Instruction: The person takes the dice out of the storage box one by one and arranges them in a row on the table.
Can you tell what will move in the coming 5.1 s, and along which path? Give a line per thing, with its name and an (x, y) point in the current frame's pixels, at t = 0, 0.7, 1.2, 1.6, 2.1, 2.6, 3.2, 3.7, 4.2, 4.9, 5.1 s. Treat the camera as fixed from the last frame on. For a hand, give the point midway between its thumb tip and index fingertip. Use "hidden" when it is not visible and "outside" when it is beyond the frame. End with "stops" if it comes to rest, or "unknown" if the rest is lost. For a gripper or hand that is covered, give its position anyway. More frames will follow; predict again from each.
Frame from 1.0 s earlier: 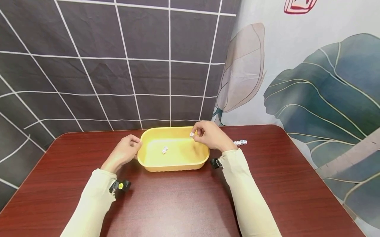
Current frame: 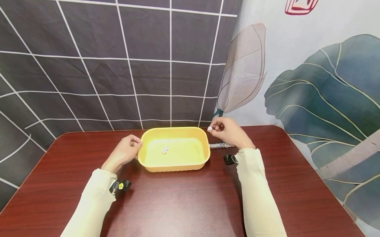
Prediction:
small white die: (210, 129) (222, 126) (231, 127) (237, 127) (244, 128) (250, 135) (250, 142) stops
right hand: (214, 132) (226, 129) (235, 129) (240, 129) (248, 130) (254, 136) (253, 143) (253, 142) (251, 136) (234, 128) (229, 127)

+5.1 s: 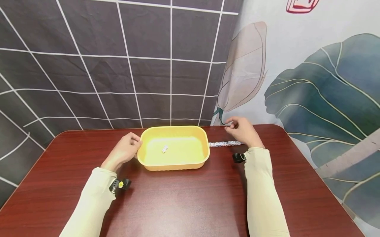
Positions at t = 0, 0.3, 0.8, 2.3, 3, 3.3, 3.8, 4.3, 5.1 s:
small white die: (165, 148) (165, 148) (165, 148) (165, 148) (165, 148) (167, 150) (174, 153) (176, 150) (183, 140)
right hand: (229, 126) (222, 126) (209, 127) (174, 146) (171, 153) (171, 152) (175, 155) (179, 152) (186, 143)

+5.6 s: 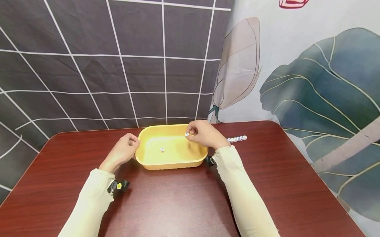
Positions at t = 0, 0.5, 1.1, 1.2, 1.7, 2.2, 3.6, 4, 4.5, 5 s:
small white die: (187, 134) (197, 131) (216, 126) (219, 125) (230, 126) (242, 128) (248, 136) stops
right hand: (190, 137) (201, 133) (219, 129) (222, 128) (234, 128) (246, 130) (253, 137) (253, 133) (241, 124) (223, 120)

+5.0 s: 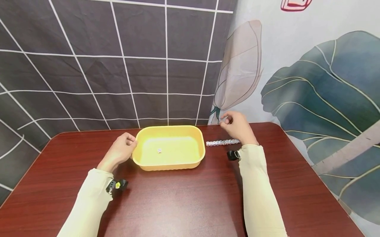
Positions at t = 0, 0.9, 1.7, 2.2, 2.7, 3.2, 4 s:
right hand: (224, 121) (195, 126) (176, 139) (171, 144) (171, 149) (170, 152) (171, 153)

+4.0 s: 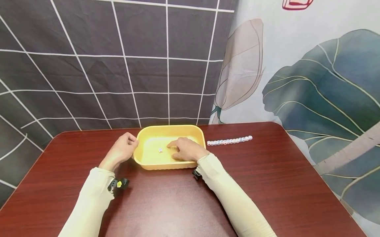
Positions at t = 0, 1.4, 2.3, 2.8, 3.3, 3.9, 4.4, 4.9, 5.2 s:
small white die: (160, 150) (169, 153) (183, 139) (190, 134) (202, 129) (214, 125) (222, 123) (229, 122) (235, 122)
right hand: (172, 152) (172, 156) (186, 142) (194, 136) (205, 131) (217, 128) (225, 126) (234, 125) (239, 124)

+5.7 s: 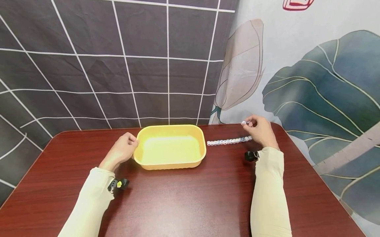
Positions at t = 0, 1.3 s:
small white die: (243, 123) (256, 137)
right hand: (247, 124) (260, 139)

